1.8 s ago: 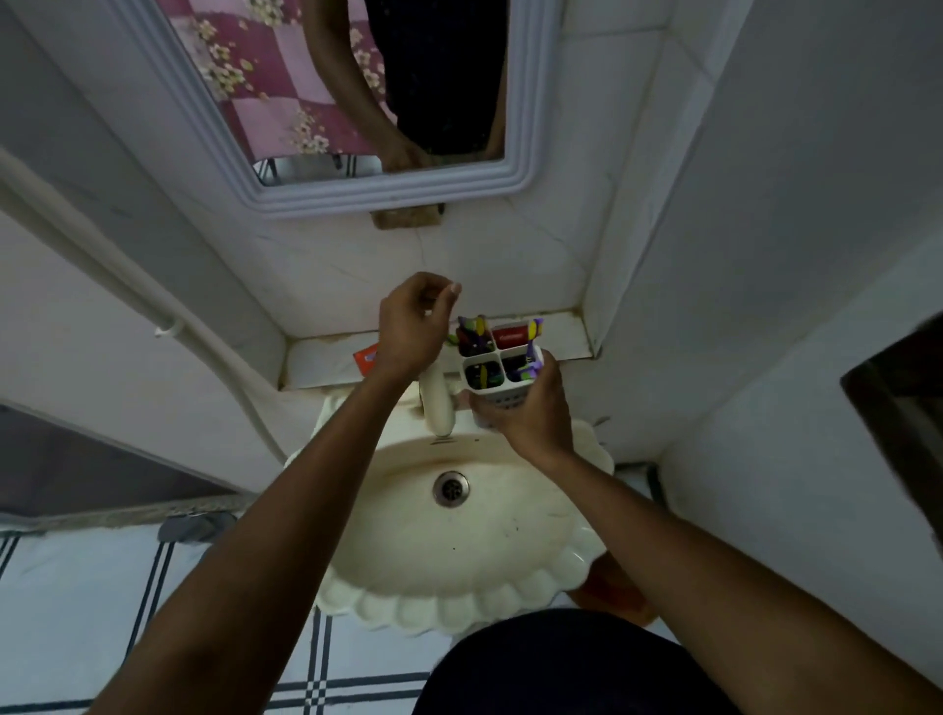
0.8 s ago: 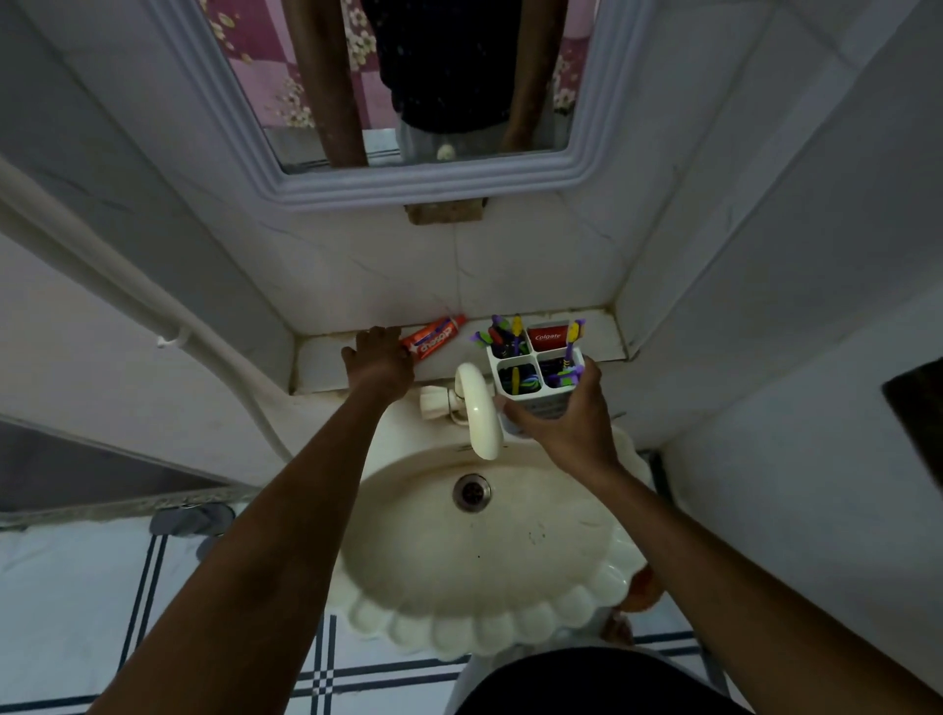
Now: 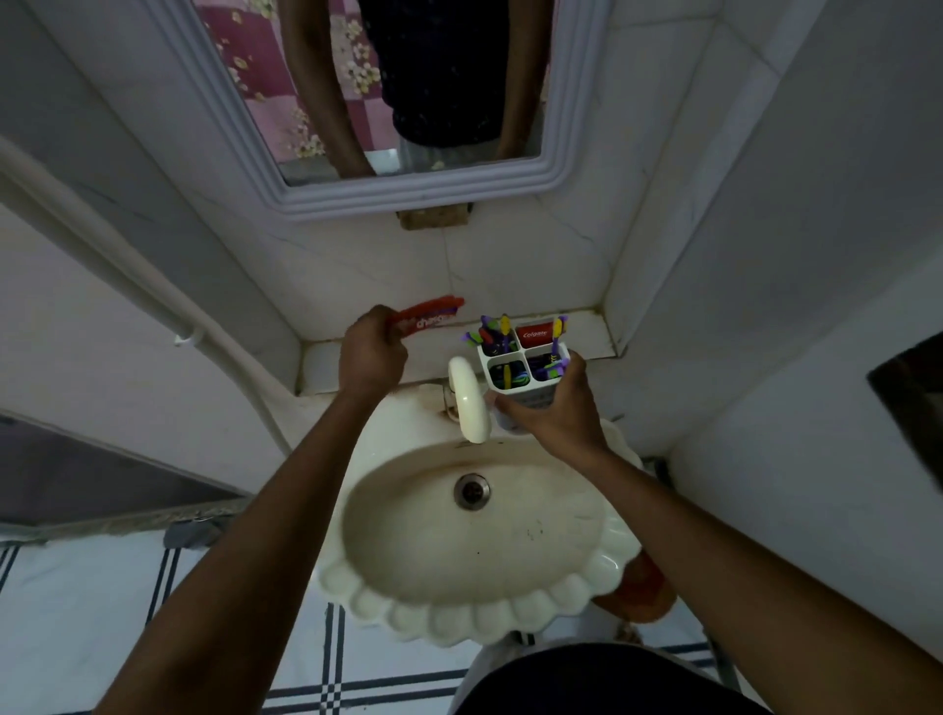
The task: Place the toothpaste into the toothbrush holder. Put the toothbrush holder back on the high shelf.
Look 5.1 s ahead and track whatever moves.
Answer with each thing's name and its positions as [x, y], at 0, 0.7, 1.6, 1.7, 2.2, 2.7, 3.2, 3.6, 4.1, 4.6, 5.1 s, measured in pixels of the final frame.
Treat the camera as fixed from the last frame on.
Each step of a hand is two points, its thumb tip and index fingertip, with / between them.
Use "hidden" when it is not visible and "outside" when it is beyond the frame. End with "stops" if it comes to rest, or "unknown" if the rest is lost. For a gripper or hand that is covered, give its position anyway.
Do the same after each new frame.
gray perforated toothbrush holder: [525, 370] [511, 375] [511, 370] [510, 370] [520, 366] [558, 291] outside hidden hidden hidden hidden
long orange-red toothpaste tube: [421, 317] [494, 341] [490, 350] [486, 350] hidden hidden hidden hidden hidden hidden hidden
left hand: [398, 324]/[400, 323] [466, 306]/[469, 304] [471, 339]/[480, 333] [471, 339]/[479, 333] [451, 314]/[446, 299] [459, 245]/[442, 226] outside unknown
right hand: [492, 400]/[549, 353] [477, 393]/[533, 349] [472, 396]/[537, 352] [470, 396]/[540, 350] [481, 381]/[549, 338] [514, 288]/[597, 240] outside unknown

